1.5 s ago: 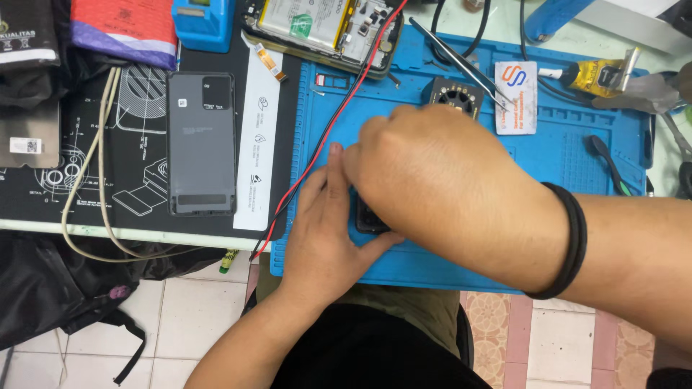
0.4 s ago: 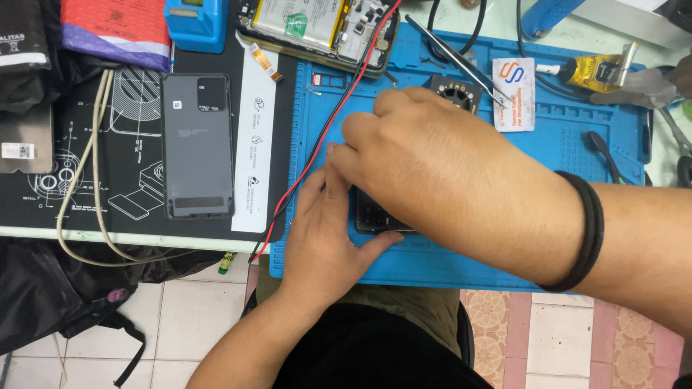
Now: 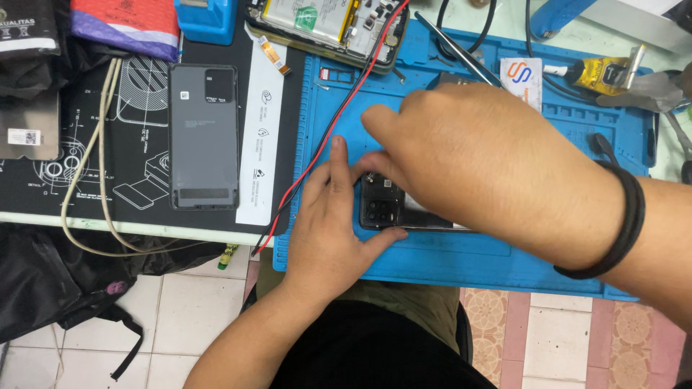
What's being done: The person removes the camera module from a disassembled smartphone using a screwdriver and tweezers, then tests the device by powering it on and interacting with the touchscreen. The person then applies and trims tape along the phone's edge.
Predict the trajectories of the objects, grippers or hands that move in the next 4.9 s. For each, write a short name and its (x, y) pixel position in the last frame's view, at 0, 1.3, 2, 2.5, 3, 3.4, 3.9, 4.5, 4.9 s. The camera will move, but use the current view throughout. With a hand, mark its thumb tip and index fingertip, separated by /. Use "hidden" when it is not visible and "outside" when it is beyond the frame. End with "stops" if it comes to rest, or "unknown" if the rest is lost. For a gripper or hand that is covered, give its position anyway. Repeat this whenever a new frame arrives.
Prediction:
silver precision screwdriver: hidden (398, 201) hidden hidden hidden hidden hidden (435, 213) (436, 222)
opened black smartphone: (416, 207) (379, 209) (343, 191) (332, 197) (331, 227) (330, 250) (341, 219) (404, 218) (404, 218)
left hand: (401, 238)/(331, 137) (354, 259)/(265, 153) (345, 251)/(274, 154) (331, 257)/(256, 163) (318, 257)/(249, 179) (322, 278)/(238, 188) (340, 275)/(262, 183) (344, 266)/(337, 239) (389, 264)/(390, 238)
right hand: (400, 167)/(394, 142) (354, 229)/(361, 211) (362, 254)/(352, 228) (368, 257)/(354, 235) (318, 283)/(258, 259) (308, 288)/(289, 261) (319, 293)/(314, 265) (430, 223)/(431, 225) (451, 227)/(450, 235)

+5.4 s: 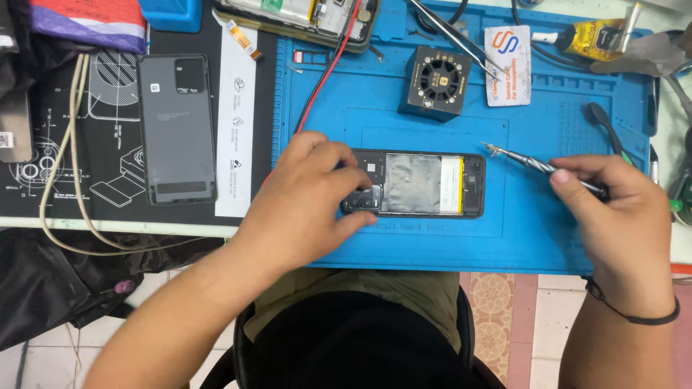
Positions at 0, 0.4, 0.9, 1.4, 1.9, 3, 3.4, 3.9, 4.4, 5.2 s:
silver precision screwdriver: (544, 168) (540, 173) (515, 168) stops
black camera lens cover: (362, 199) (362, 199) (362, 199) (362, 199) (327, 186) (340, 185) (334, 191) (329, 188) (328, 184) (359, 179)
opened black smartphone: (416, 184) (424, 182) (424, 186) (414, 179) (387, 177) (393, 174) (391, 180) (388, 177) (388, 175) (364, 176)
left hand: (371, 224)/(366, 185) (384, 219)/(390, 186) (385, 223)/(393, 182) (356, 224)/(377, 168) (311, 211)/(315, 171) (333, 207)/(351, 168) (327, 213)/(337, 175) (317, 207)/(335, 174) (311, 192)/(333, 168) (337, 205)/(325, 156)
right hand: (550, 176)/(555, 162) (545, 185)/(556, 179) (442, 228)/(454, 211) (368, 224)/(380, 187) (328, 209)/(342, 172) (342, 201)/(352, 171) (338, 210)/(347, 179) (332, 210)/(337, 175) (330, 203)/(339, 173) (393, 216)/(404, 196)

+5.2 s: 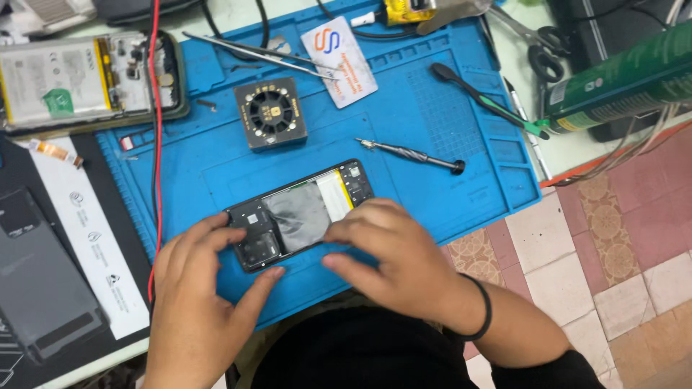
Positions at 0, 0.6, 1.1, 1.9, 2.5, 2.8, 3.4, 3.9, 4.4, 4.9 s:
dark curved tweezers: (489, 43) (489, 43) (443, 107) (348, 240) (340, 242) (340, 242) (347, 245) (373, 223) (375, 217) (382, 219)
black camera lens cover: (258, 250) (258, 250) (258, 250) (258, 250) (258, 250) (258, 250) (258, 250) (288, 230) (290, 208) (246, 156)
opened black smartphone: (299, 214) (329, 221) (331, 202) (334, 199) (335, 194) (334, 194) (336, 199) (335, 202) (341, 199) (341, 199)
left hand: (274, 271)/(237, 231) (312, 271)/(262, 226) (308, 257)/(265, 215) (325, 261)/(267, 215) (316, 257)/(274, 213) (308, 254)/(277, 212) (304, 254)/(284, 215) (293, 231)/(288, 218) (282, 199)/(285, 206) (237, 156)/(231, 140)
right hand: (331, 262)/(333, 238) (528, 62)/(543, 43) (527, 89)/(524, 70) (357, 249)/(351, 234) (346, 249)/(340, 233) (351, 245)/(342, 234) (352, 249)/(348, 236) (373, 226)/(377, 215) (378, 218)/(381, 208) (383, 220)/(389, 208)

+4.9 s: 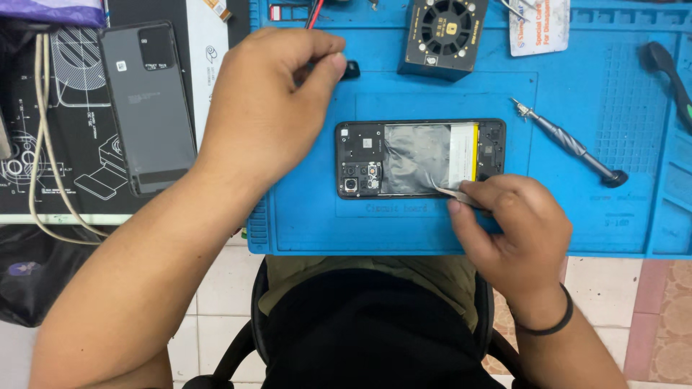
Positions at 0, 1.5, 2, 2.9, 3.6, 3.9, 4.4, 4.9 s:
silver precision screwdriver: (569, 142) (447, 139) (401, 143) (393, 150) (377, 23) (378, 27) (436, 125) (430, 144)
dark curved tweezers: (458, 196) hidden hidden hidden hidden (568, 140) hidden hidden
black camera lens cover: (346, 70) (350, 56) stops
opened black smartphone: (419, 159) (414, 145) (394, 143) (391, 152) (390, 150) (383, 148) (382, 158) (382, 158)
left hand: (342, 62)/(342, 43) (371, 188)/(305, 77) (359, 190)/(293, 79) (364, 199)/(293, 87) (367, 197)/(280, 78) (360, 182)/(271, 76) (327, 161)/(320, 136) (367, 192)/(336, 121)
right hand: (457, 198)/(471, 186) (477, 141)/(478, 123) (414, 150)/(420, 136) (405, 165)/(381, 130) (363, 20)/outside (365, 25)/(381, 18) (439, 101)/(448, 123) (422, 132)/(441, 136)

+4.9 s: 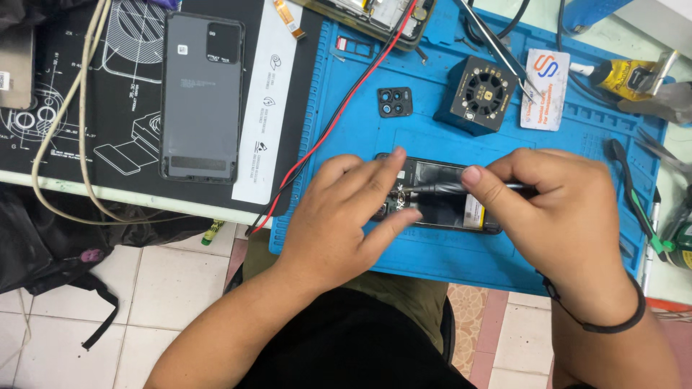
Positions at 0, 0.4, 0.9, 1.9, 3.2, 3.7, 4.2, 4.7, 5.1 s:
silver precision screwdriver: (460, 188) (442, 187) (410, 187) hidden hidden hidden hidden (467, 170) (463, 177)
opened black smartphone: (435, 194) (434, 193) (422, 197) (421, 205) (375, 213) (391, 212) (402, 202) (439, 197) (439, 197)
left hand: (410, 220)/(400, 155) (410, 238)/(391, 133) (405, 234)/(387, 132) (406, 241)/(379, 137) (405, 232)/(367, 129) (402, 241)/(348, 124) (405, 239)/(357, 124) (390, 194)/(386, 176) (403, 201)/(405, 175)
right hand: (467, 178)/(478, 184) (444, 184)/(469, 181) (424, 204)/(456, 196) (429, 217)/(432, 195) (414, 209)/(430, 194) (412, 215)/(409, 181) (420, 208)/(423, 189) (484, 172)/(480, 159) (476, 168)/(477, 176)

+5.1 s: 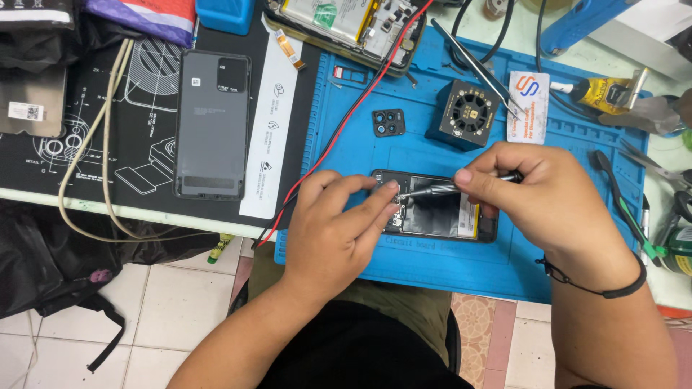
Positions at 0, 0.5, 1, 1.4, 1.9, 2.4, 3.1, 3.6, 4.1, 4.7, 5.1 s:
silver precision screwdriver: (452, 188) (444, 203) (419, 215) (427, 208) (449, 193) (441, 202) hidden hidden hidden (464, 225) (464, 224)
opened black smartphone: (432, 206) (432, 206) (414, 205) (417, 203) (426, 205) (426, 205) (430, 204) (394, 199) (409, 200) (427, 210) (430, 209)
left hand: (395, 211)/(395, 187) (373, 210)/(368, 168) (357, 197)/(348, 147) (356, 202)/(347, 149) (366, 216)/(335, 146) (375, 219)/(345, 148) (382, 250)/(368, 153) (412, 262)/(365, 152) (409, 257)/(371, 153) (407, 260)/(378, 154) (408, 260)/(380, 155)
right hand: (463, 179)/(464, 187) (442, 202)/(452, 196) (411, 220)/(427, 211) (429, 208)/(441, 198) (460, 182)/(466, 190) (445, 194)/(455, 203) (419, 252)/(434, 253) (430, 257)/(419, 239) (437, 259)/(427, 238) (461, 243)/(463, 220) (461, 236)/(474, 221)

